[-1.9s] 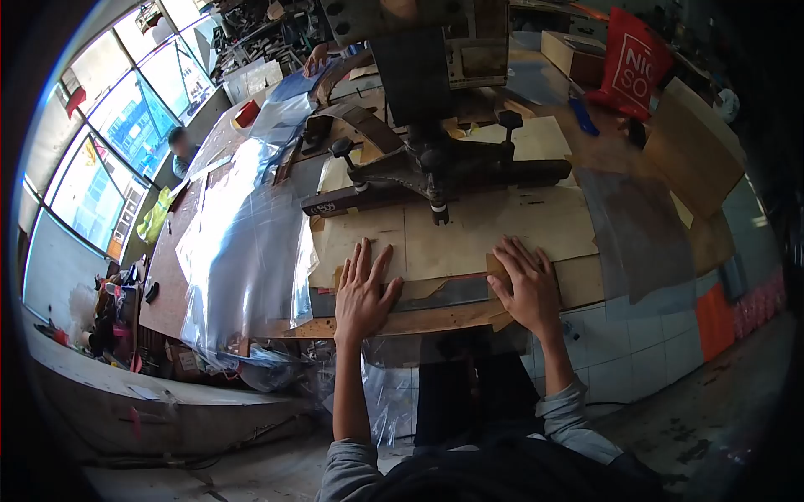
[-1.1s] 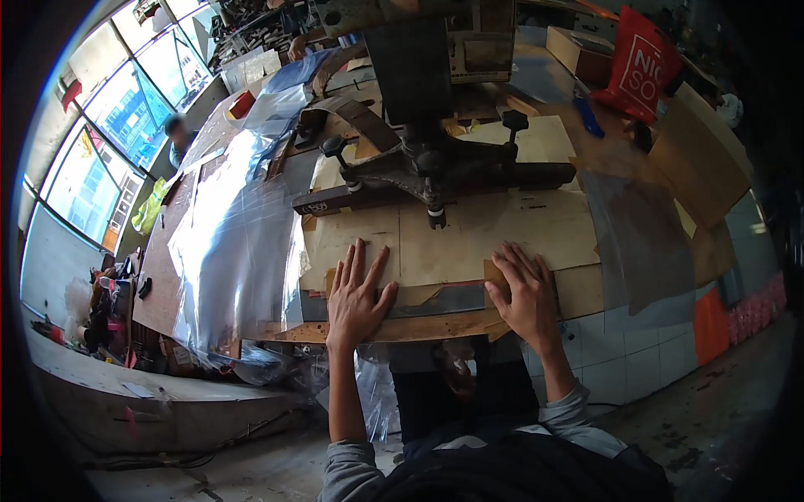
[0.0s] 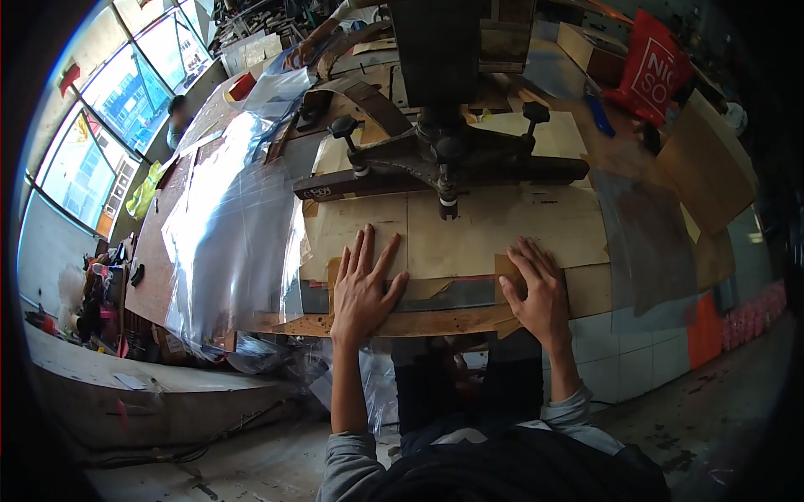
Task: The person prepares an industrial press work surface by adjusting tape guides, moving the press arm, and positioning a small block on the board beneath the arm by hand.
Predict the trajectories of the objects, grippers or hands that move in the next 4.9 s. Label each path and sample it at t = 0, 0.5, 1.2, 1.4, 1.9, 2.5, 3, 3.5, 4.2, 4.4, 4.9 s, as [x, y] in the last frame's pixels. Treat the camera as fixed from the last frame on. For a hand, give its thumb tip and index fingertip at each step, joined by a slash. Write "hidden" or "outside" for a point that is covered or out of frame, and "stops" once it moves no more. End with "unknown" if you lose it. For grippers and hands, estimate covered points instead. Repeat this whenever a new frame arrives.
right hand: [506, 278]/[513, 250] [506, 279]/[512, 250] [505, 277]/[512, 250] [506, 277]/[514, 250] [522, 276]/[528, 281] [506, 317]/[506, 299] [515, 309]/[506, 300] stops

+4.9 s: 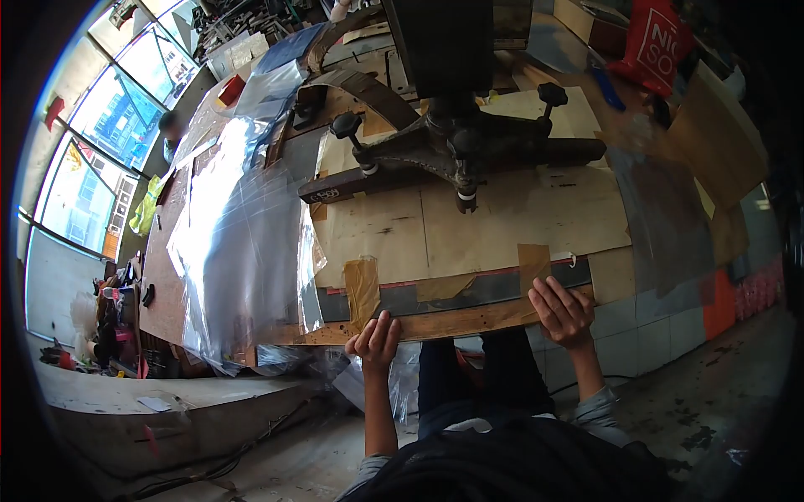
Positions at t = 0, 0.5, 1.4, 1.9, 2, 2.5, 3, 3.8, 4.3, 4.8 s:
clear plastic sheet: [465, 299] [466, 298] [483, 350] [469, 281] [470, 276] [468, 281] [472, 281] [470, 270] stops
left hand: [395, 321]/[397, 320] [395, 321]/[396, 319] [394, 379]/[398, 363] [391, 243]/[383, 212] [399, 242]/[393, 206] [399, 258]/[403, 250] [439, 299]/[415, 256] [417, 241]/[401, 206] [418, 235]/[398, 202] [416, 232]/[398, 204]
right hand: [541, 302]/[533, 292] [541, 302]/[533, 292] [593, 355]/[592, 333] [543, 220]/[541, 186] [541, 219]/[535, 184] [547, 230]/[539, 213] [529, 280]/[548, 236] [521, 219]/[529, 195] [524, 211]/[530, 188] [524, 225]/[534, 193]

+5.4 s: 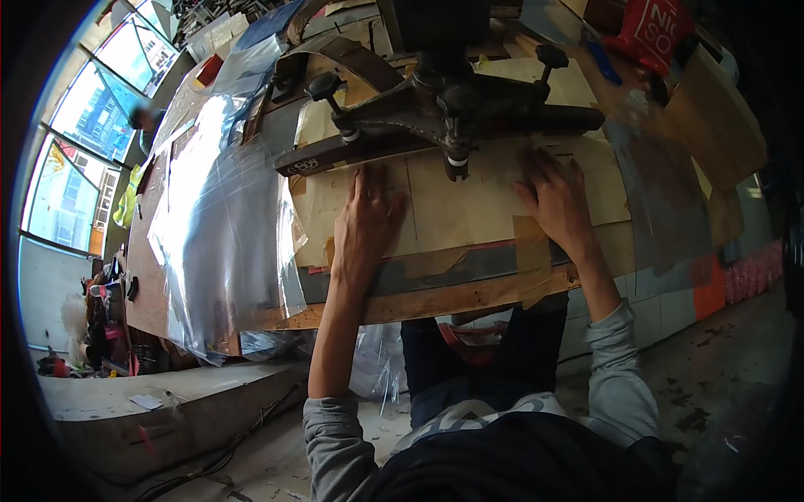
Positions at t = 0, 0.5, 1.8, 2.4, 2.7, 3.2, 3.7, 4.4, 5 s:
clear plastic sheet: [460, 241] [460, 240] [460, 242] [459, 242] [459, 241] [458, 241] [460, 256] [455, 265] [457, 267]
left hand: [401, 196]/[381, 166] [400, 196]/[383, 170] [395, 194]/[371, 172] [391, 194]/[372, 171] [391, 194]/[371, 171] [391, 194]/[376, 175] [393, 220]/[377, 193] [410, 317]/[409, 285] [413, 319]/[413, 290]
right hand: [518, 184]/[526, 155] [519, 182]/[526, 157] [516, 181]/[526, 155] [516, 180]/[525, 153] [516, 180]/[525, 153] [517, 181]/[526, 155] [529, 199]/[533, 180] [530, 294]/[526, 255] [529, 294]/[525, 256]

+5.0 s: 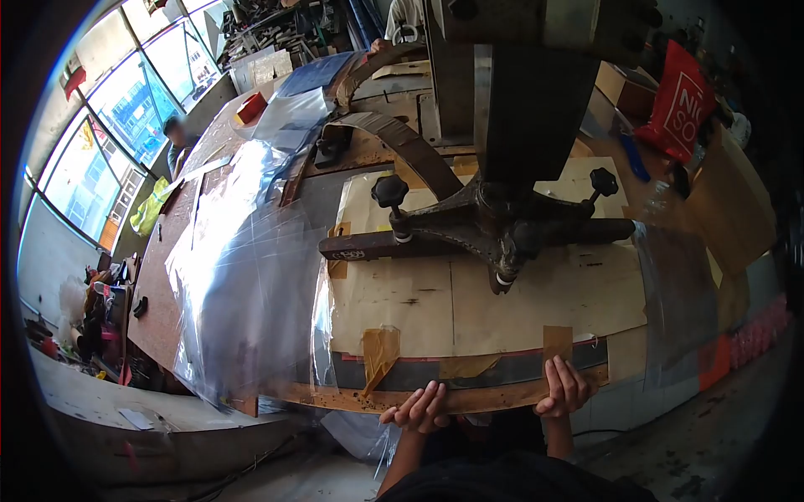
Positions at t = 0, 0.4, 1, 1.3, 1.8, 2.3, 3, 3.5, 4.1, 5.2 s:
clear plastic sheet: [487, 370] [487, 370] [487, 371] [487, 370] [485, 379] [508, 439] [510, 392] [480, 399] [274, 360] hidden
left hand: [441, 414]/[442, 386] [440, 413]/[442, 387] [441, 412]/[443, 386] [440, 411]/[442, 385] [431, 413]/[436, 399] [453, 472]/[463, 464] [432, 381]/[426, 358] [379, 390]/[337, 363] [222, 380]/[208, 355] unknown
right hand: [550, 398]/[550, 363] [549, 399]/[549, 362] [549, 400]/[550, 362] [549, 399]/[550, 362] [526, 410]/[537, 386] [596, 434]/[593, 428] [594, 398]/[600, 367] [594, 351]/[594, 334] [599, 350]/[589, 340] [639, 236]/[640, 223]

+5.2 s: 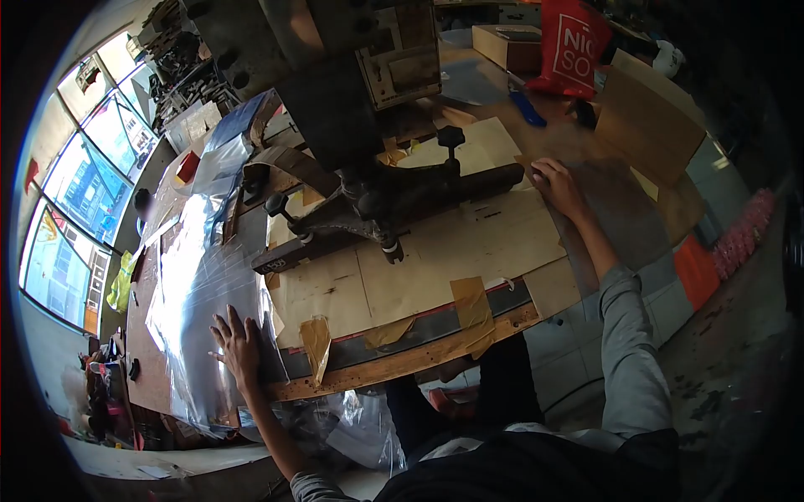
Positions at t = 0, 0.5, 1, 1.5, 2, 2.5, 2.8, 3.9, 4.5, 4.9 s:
clear plastic sheet: hidden hidden [224, 317] [222, 342] stops
clear plastic sheet: [605, 216] [607, 219] [607, 215] [603, 229] [650, 269] [608, 335] [449, 376] [426, 378] [426, 360] [425, 352]
right hand: [538, 176]/[535, 164] [538, 174]/[535, 162] [544, 176]/[542, 171] [566, 181]/[569, 179] [725, 282]/[723, 280] [652, 272]/[651, 259] [439, 344]/[443, 294] [508, 335]/[506, 305] [507, 321]/[505, 293] [500, 308]/[497, 288]

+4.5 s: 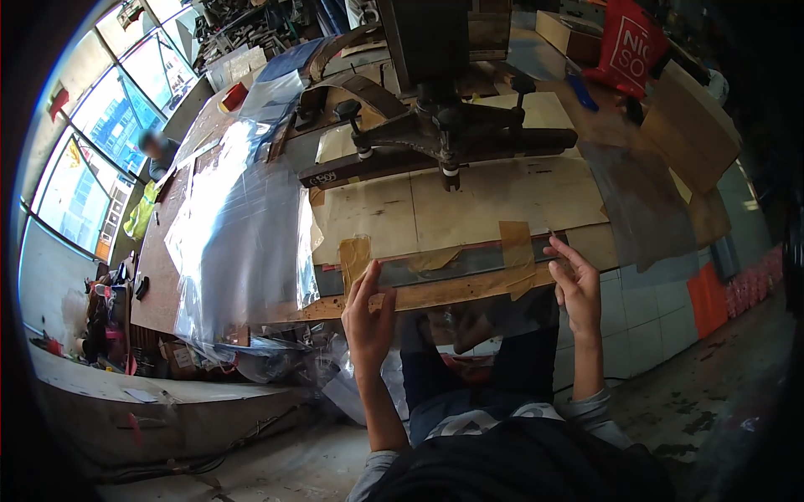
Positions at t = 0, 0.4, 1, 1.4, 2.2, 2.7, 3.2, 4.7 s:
left hand: [392, 292]/[374, 260] [388, 280]/[373, 251] [386, 279]/[369, 249] [387, 282]/[369, 253] [389, 287]/[368, 257] [442, 303]/[433, 282] [442, 310]/[438, 290] [444, 307]/[435, 289]
right hand: [551, 264]/[552, 239] [544, 253]/[543, 234] [539, 253]/[540, 234] [538, 254]/[538, 234] [534, 262]/[540, 237] [502, 300]/[505, 267] stops

